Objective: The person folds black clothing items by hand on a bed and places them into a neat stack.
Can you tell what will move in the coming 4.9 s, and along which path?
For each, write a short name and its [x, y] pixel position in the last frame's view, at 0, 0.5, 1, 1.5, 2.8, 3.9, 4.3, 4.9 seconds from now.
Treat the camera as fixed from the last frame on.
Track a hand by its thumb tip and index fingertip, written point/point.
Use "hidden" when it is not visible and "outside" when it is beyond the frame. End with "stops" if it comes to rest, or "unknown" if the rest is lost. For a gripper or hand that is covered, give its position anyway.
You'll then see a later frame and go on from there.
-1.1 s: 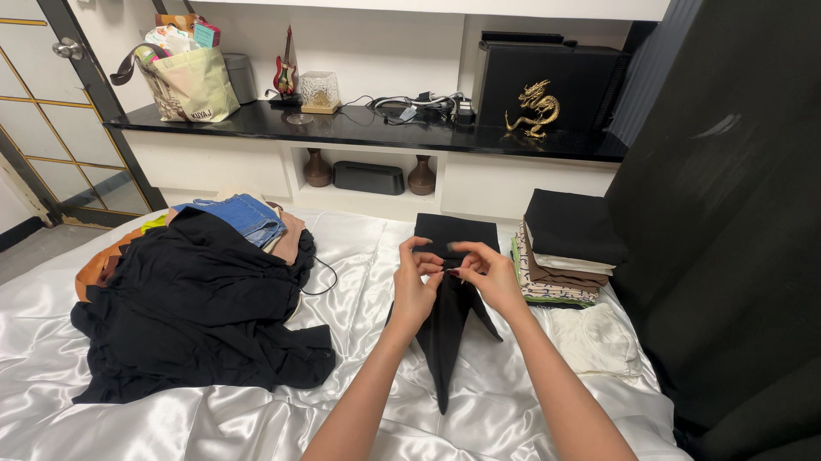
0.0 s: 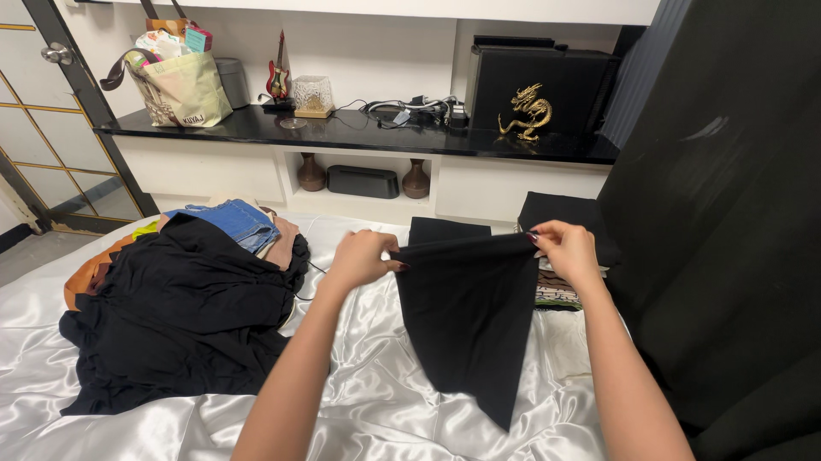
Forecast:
small black garment: [467, 314] [456, 309] [451, 241] [443, 338] [433, 311] [441, 315] [437, 320] [442, 226]
left hand: [406, 269]/[393, 258] [395, 246]/[386, 248] [382, 256]/[379, 237] [380, 382]/[390, 371] [393, 303]/[388, 301] [417, 303]/[399, 287] [401, 323]/[387, 323] [404, 218]/[401, 219]
right hand: [537, 235]/[534, 229] [528, 237]/[523, 236] [527, 262]/[523, 248] [504, 395]/[502, 383] [478, 310]/[482, 313] [469, 306]/[483, 291] [466, 324]/[484, 325] [473, 225]/[482, 221]

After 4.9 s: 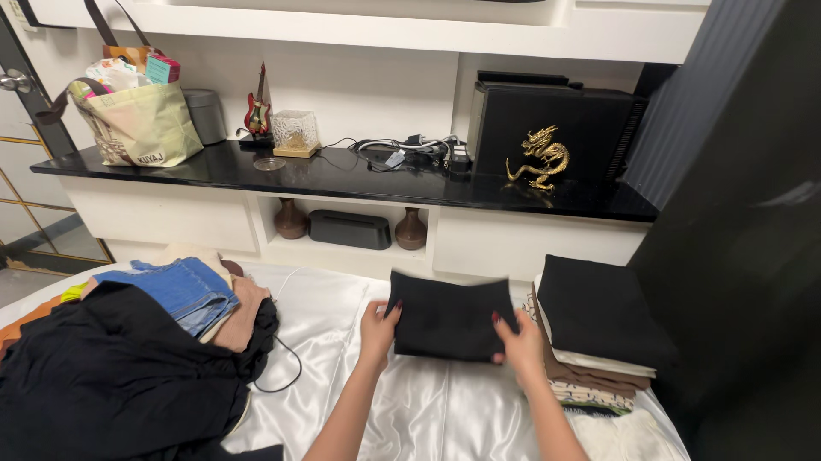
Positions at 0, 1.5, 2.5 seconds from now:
left hand: [399, 306]/[395, 305] [425, 365]/[403, 323] outside
right hand: [494, 320]/[505, 312] [470, 378]/[508, 358] outside

